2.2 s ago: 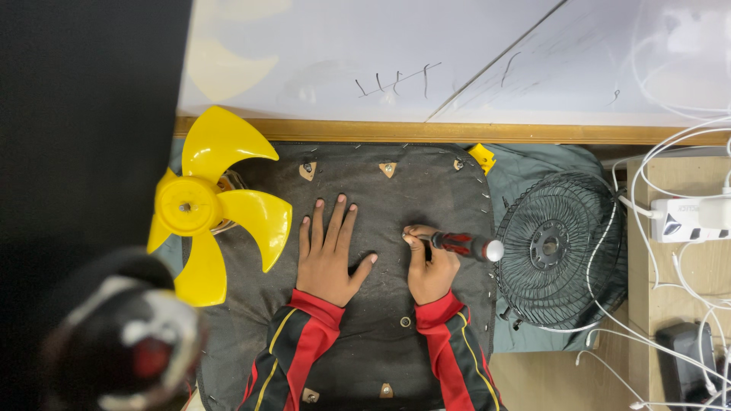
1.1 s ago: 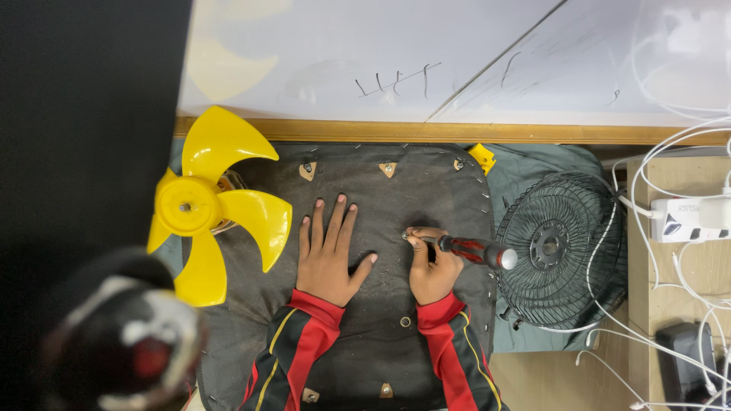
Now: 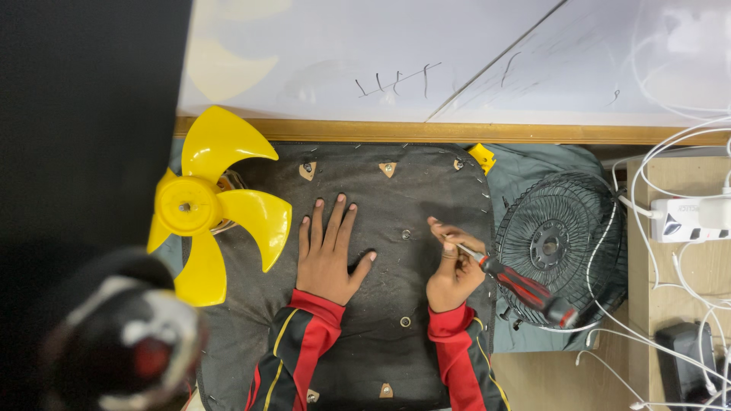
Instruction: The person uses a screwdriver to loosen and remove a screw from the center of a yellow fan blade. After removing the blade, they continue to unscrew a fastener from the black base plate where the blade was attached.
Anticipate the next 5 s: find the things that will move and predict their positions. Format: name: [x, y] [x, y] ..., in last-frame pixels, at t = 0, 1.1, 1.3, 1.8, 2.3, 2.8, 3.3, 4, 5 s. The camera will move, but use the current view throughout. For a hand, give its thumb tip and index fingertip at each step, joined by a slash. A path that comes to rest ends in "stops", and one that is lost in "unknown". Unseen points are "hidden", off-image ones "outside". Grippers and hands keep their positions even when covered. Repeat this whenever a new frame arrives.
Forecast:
red and black screwdriver: [508, 277] [455, 212] [462, 231] [464, 241] [463, 256] [462, 252] [454, 243] [462, 232] [413, 237]
right hand: [446, 239]/[447, 238] [413, 235]/[417, 225] [411, 238]/[412, 233] [421, 234]/[422, 234] [423, 238]/[424, 239] [423, 237]/[423, 239] [418, 236]/[420, 236] [420, 236]/[418, 230] [412, 237]/[411, 229]

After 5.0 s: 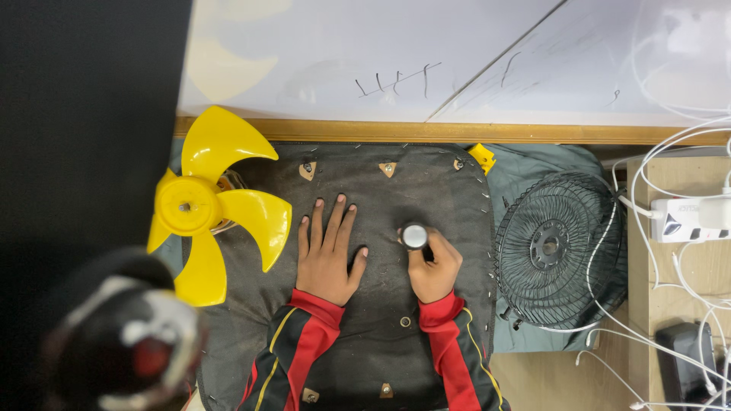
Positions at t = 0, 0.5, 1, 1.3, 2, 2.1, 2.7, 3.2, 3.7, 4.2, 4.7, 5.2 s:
red and black screwdriver: [413, 236] [439, 238] [447, 237] [452, 231] [435, 231] [434, 223] [446, 235] [454, 239] [429, 238] [425, 257] [384, 193] [355, 189]
right hand: [412, 237]/[411, 229] [406, 236]/[413, 230] [413, 235]/[412, 231] [423, 236]/[419, 226] [404, 235]/[414, 231] [408, 236]/[411, 230] [417, 236]/[411, 230] [415, 234]/[415, 230] [401, 237]/[410, 230] [394, 241]/[406, 235] [414, 225]/[412, 218] [386, 216]/[388, 209]

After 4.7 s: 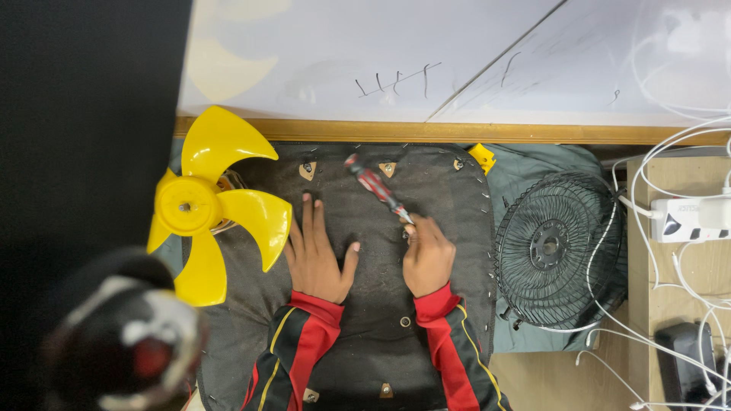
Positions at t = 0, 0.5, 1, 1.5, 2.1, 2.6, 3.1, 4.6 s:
red and black screwdriver: [383, 193] [354, 189] [351, 191] [346, 199] [380, 199] [480, 231] [479, 242] [452, 226]
left hand: [357, 244]/[318, 202] [354, 240]/[311, 202] [355, 240]/[312, 201] [354, 239]/[312, 201] [354, 239]/[318, 201] [362, 252]/[362, 220] stops
right hand: [412, 225]/[411, 218] [384, 215]/[387, 208] [377, 219]/[378, 209] [379, 222]/[379, 212] [402, 228]/[393, 230] [430, 233]/[429, 230] [429, 236]/[428, 234] [412, 234]/[420, 228]

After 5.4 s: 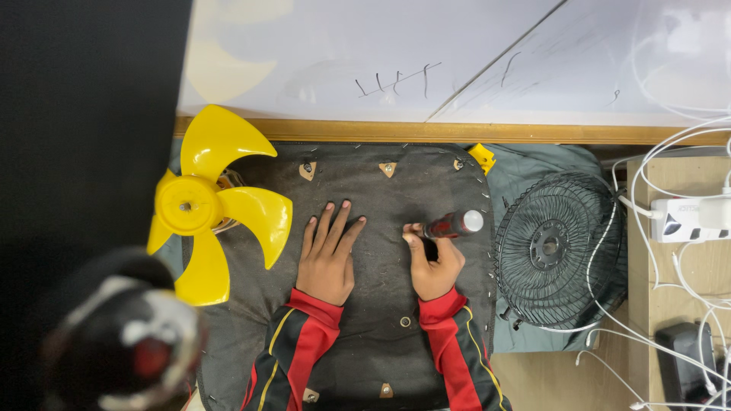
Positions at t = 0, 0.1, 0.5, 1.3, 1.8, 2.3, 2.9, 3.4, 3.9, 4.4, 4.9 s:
red and black screwdriver: [442, 227] [435, 220] [449, 240] [455, 223] [440, 237] [447, 222] [455, 208] [473, 234] [478, 232] [447, 241] [442, 230]
left hand: [345, 250]/[361, 218] [347, 249]/[360, 219] [361, 252]/[360, 219] stops
right hand: [411, 234]/[416, 230] [412, 234]/[413, 230] [412, 236]/[410, 224] [416, 234]/[415, 224] [410, 235]/[410, 233] [405, 237]/[416, 228] [436, 234]/[434, 230] [425, 234]/[427, 233] [427, 233]/[430, 232] [406, 237]/[417, 235] [412, 236]/[414, 231]

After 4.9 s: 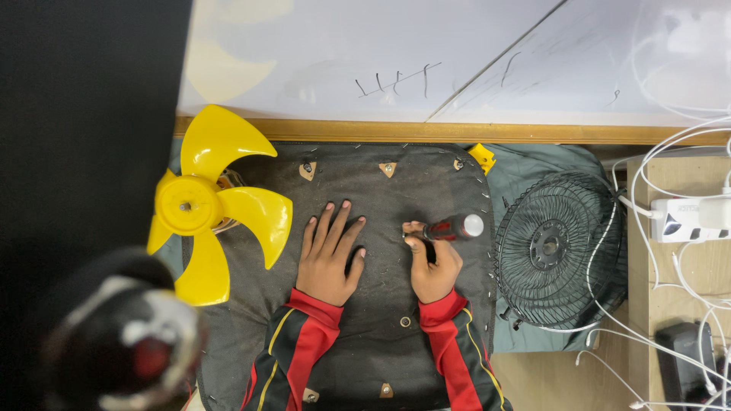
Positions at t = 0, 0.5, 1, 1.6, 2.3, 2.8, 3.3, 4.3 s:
red and black screwdriver: [442, 229] [450, 226] [448, 234] [448, 228] [455, 234] [444, 242] [396, 260] [439, 244]
left hand: [360, 250]/[360, 220] [348, 248]/[359, 219] [356, 252]/[357, 219] [365, 255]/[359, 255] [360, 262]/[349, 264] [349, 250]/[348, 247] [343, 248]/[350, 239] [342, 245]/[347, 241]

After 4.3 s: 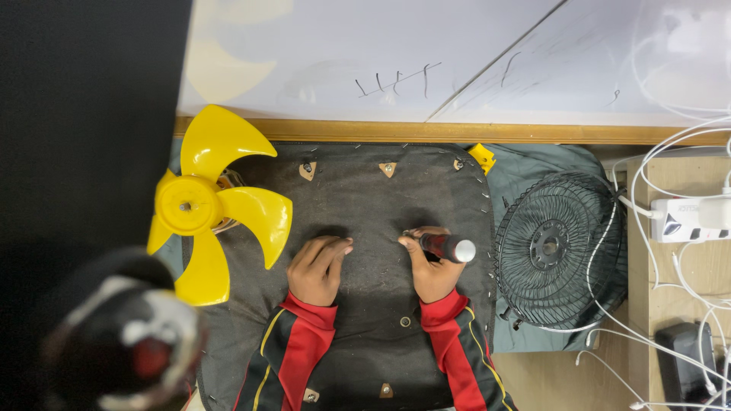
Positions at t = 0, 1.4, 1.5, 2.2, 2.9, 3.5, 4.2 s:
red and black screwdriver: [439, 244] [440, 231] [438, 235] [436, 225] [449, 233] [440, 231] [446, 225]
left hand: [341, 245]/[347, 241] [331, 247]/[347, 236] [334, 245]/[347, 237] [336, 244]/[344, 235] [355, 247]/[350, 218] stops

